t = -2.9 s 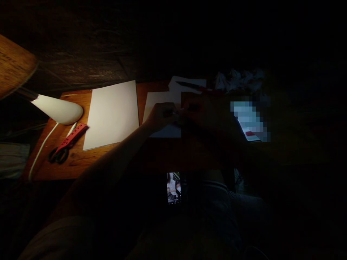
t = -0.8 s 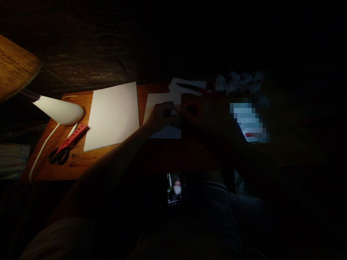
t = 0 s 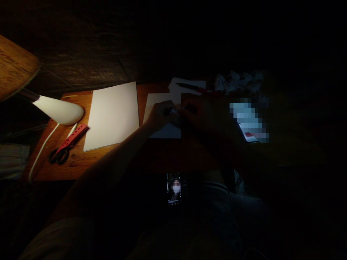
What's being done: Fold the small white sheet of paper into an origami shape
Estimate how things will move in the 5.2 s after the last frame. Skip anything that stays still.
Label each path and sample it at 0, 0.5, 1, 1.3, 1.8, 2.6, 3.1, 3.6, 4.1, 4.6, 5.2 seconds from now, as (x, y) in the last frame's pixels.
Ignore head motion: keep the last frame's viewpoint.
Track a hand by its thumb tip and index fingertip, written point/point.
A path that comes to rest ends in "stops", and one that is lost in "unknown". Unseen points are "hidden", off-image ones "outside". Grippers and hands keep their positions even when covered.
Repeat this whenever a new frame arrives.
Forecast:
left hand: (178, 116)/(175, 115) (178, 116)/(175, 114) (178, 117)/(175, 117) (178, 116)/(173, 117) (180, 107)/(171, 110) (180, 108)/(171, 109) (181, 110)/(171, 109) (181, 113)/(174, 111) (180, 114)/(173, 112) (180, 113)/(173, 112) (176, 114)/(172, 112)

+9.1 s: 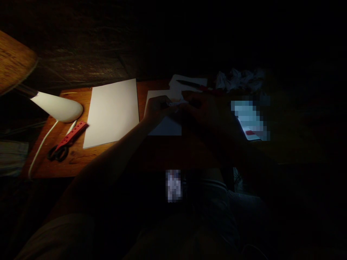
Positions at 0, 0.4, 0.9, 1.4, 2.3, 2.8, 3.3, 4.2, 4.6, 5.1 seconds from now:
small folded white paper: (176, 103) (177, 104) (179, 103) (180, 102) (177, 105) (176, 104) (176, 105) (177, 111) stops
left hand: (179, 108)/(170, 109) (182, 110)/(172, 109) (181, 109)/(173, 105) (177, 106)/(173, 110) (176, 105)/(170, 103) (175, 103)/(168, 97) (172, 101)/(169, 98) (174, 116)/(177, 114) (174, 117)/(176, 115) (173, 118)/(173, 117)
right hand: (178, 105)/(184, 106) (177, 107)/(181, 107) (177, 110)/(180, 106) (182, 106)/(184, 107) (181, 109)/(182, 110) (180, 114)/(180, 102) (184, 111)/(179, 108) (184, 115)/(182, 111) (184, 116)/(183, 115) (184, 116)/(184, 116)

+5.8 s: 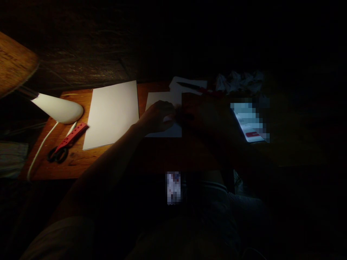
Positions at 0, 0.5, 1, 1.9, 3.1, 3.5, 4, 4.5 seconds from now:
right hand: (182, 117)/(182, 118) (181, 117)/(183, 116) (183, 116)/(181, 116) (186, 115)/(184, 115) (184, 112)/(184, 112) stops

